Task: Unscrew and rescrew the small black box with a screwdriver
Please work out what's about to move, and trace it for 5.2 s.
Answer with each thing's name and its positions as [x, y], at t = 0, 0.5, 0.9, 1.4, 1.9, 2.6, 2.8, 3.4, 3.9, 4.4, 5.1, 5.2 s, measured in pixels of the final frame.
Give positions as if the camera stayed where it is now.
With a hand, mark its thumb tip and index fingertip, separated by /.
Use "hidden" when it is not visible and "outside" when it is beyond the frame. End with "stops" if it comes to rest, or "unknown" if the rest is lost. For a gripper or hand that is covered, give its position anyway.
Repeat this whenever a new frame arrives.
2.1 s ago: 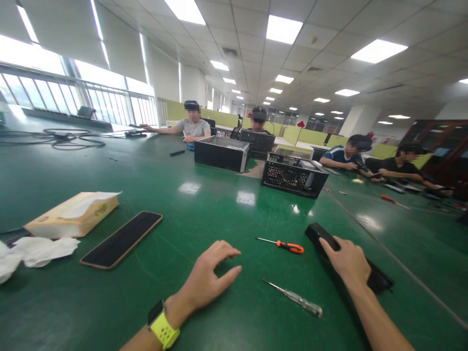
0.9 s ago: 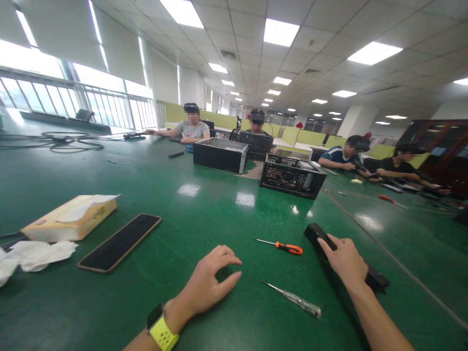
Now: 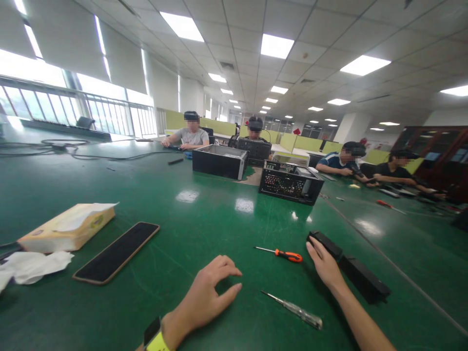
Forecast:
small black box: [363, 279] [360, 271] [296, 277] [258, 301] [251, 296] [251, 299] stops
orange and black screwdriver: [284, 254] [284, 254] [284, 254] [284, 254] [284, 254] [287, 256] [301, 254] [303, 270] [307, 266] [300, 269] [295, 263] [294, 258]
clear tester screwdriver: [295, 310] [295, 310] [295, 310] [279, 340] [316, 302] stops
left hand: [238, 285]/[244, 280] [238, 286]/[244, 282] [248, 305]/[252, 276] [248, 311]/[251, 287] [243, 301]/[244, 285] [247, 311]/[248, 284] [247, 312]/[249, 285] [249, 309]/[249, 287] [248, 310]/[250, 287] stops
right hand: [309, 245]/[307, 239] [351, 269]/[357, 264] [297, 290]/[287, 261] [290, 350]/[290, 317] [315, 299]/[314, 301] [295, 259]/[294, 255] [315, 251]/[309, 253] [317, 258]/[312, 261] [322, 252]/[317, 254] [315, 254]/[309, 257] [284, 253]/[284, 241] [287, 251]/[284, 236]

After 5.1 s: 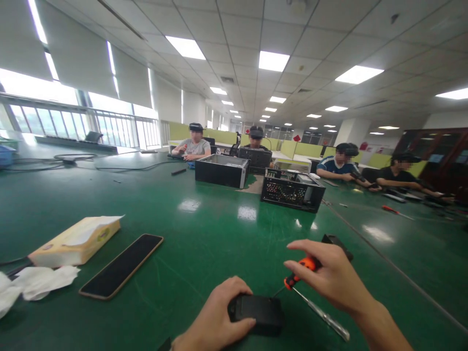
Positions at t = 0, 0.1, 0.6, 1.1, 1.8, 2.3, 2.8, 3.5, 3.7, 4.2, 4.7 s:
orange and black screwdriver: [297, 275] [294, 269] [291, 268] [298, 274] [302, 270] [288, 286] [290, 284] [288, 294] [283, 283] [287, 268] [294, 281]
right hand: [288, 264]/[287, 252] [291, 262]/[287, 246] [293, 263]/[288, 247] [293, 263]/[288, 250] [296, 254]/[303, 267] [282, 267]/[289, 281] [286, 266]/[292, 278] [286, 286]/[279, 272] [291, 282]/[280, 269] [299, 262]/[297, 260] [304, 287]/[304, 284]

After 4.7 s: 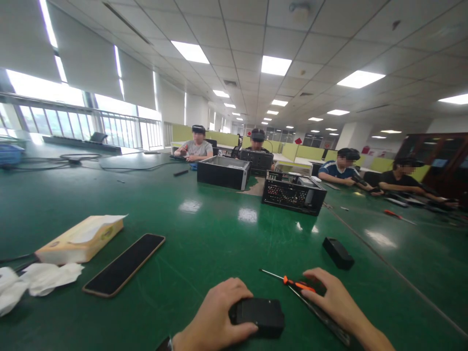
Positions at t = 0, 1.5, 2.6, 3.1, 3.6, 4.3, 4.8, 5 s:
small black box: [257, 316] [260, 312] [259, 316] [261, 309] [257, 311] [263, 318] [324, 274] [348, 283]
clear tester screwdriver: [322, 318] [307, 331] [310, 324] [298, 317] [304, 316] [306, 324] [308, 330] [308, 330]
left hand: [254, 332]/[257, 305] [256, 319]/[256, 304] [257, 333]/[256, 309] [257, 335]/[256, 307] [252, 330]/[254, 305] [254, 346]/[253, 309] [247, 296]/[244, 281] [245, 292]/[243, 283]
right hand: [304, 290]/[304, 286] [314, 344]/[318, 349] [314, 333]/[309, 337] [299, 325]/[300, 327] [308, 323]/[308, 322] [269, 340]/[263, 301] [320, 283]/[320, 276] [343, 279]/[349, 283]

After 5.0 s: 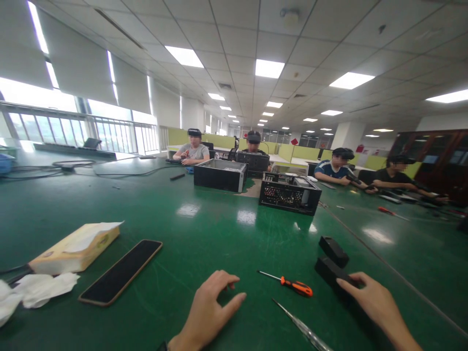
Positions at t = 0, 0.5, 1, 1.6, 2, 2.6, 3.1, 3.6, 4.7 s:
small black box: [338, 279] [329, 273] stops
small black box: [333, 252] [333, 252] [338, 250] [249, 311] stops
orange and black screwdriver: [291, 285] [291, 285] [291, 285] [291, 285] [285, 281] [315, 306] [308, 306] [301, 289] [302, 260]
left hand: [243, 293]/[241, 285] [243, 294]/[241, 292] [242, 292]/[241, 290] [254, 333]/[249, 293] [253, 325]/[249, 300] stops
right hand: [339, 277]/[345, 280] [336, 261]/[334, 255] [340, 248]/[346, 249] [267, 337]/[252, 304] [280, 287]/[275, 279] [319, 306]/[320, 313] [310, 305]/[311, 313] [304, 289]/[301, 296] [293, 244]/[296, 246]

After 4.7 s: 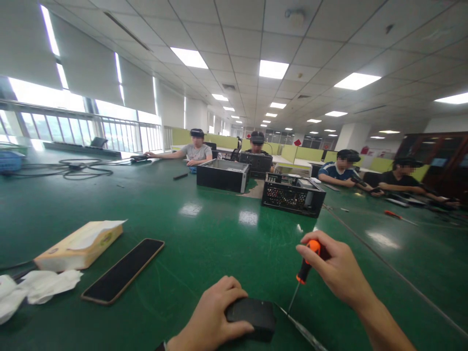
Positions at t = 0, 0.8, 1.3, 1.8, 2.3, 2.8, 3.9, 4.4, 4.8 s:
orange and black screwdriver: [306, 264] [284, 268] [282, 268] [283, 272] [289, 276] [285, 272] [277, 280] [279, 296] [282, 300]
left hand: [255, 333]/[251, 303] [256, 334]/[251, 302] [256, 332]/[251, 303] [255, 333]/[251, 302] [254, 333]/[251, 304] [255, 339]/[250, 302] stops
right hand: [298, 247]/[301, 250] [283, 263]/[281, 255] [285, 261]/[282, 253] [279, 267]/[287, 266] [283, 266]/[283, 254] [286, 268]/[280, 255] [278, 267]/[277, 267] [281, 299]/[272, 278] [282, 301]/[273, 281]

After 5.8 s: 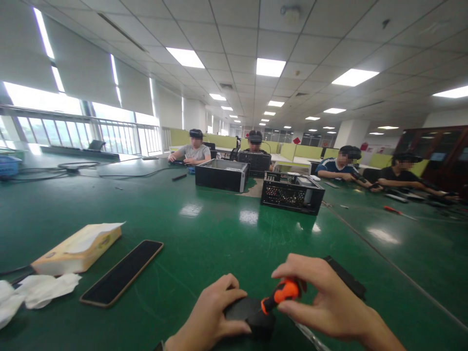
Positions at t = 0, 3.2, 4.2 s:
small black box: [249, 316] [250, 306] [250, 308]
left hand: [257, 339]/[250, 301] [252, 310]/[247, 299] [251, 312]/[246, 300]
right hand: [284, 302]/[272, 286] [287, 295]/[279, 283] [292, 302]/[291, 295]

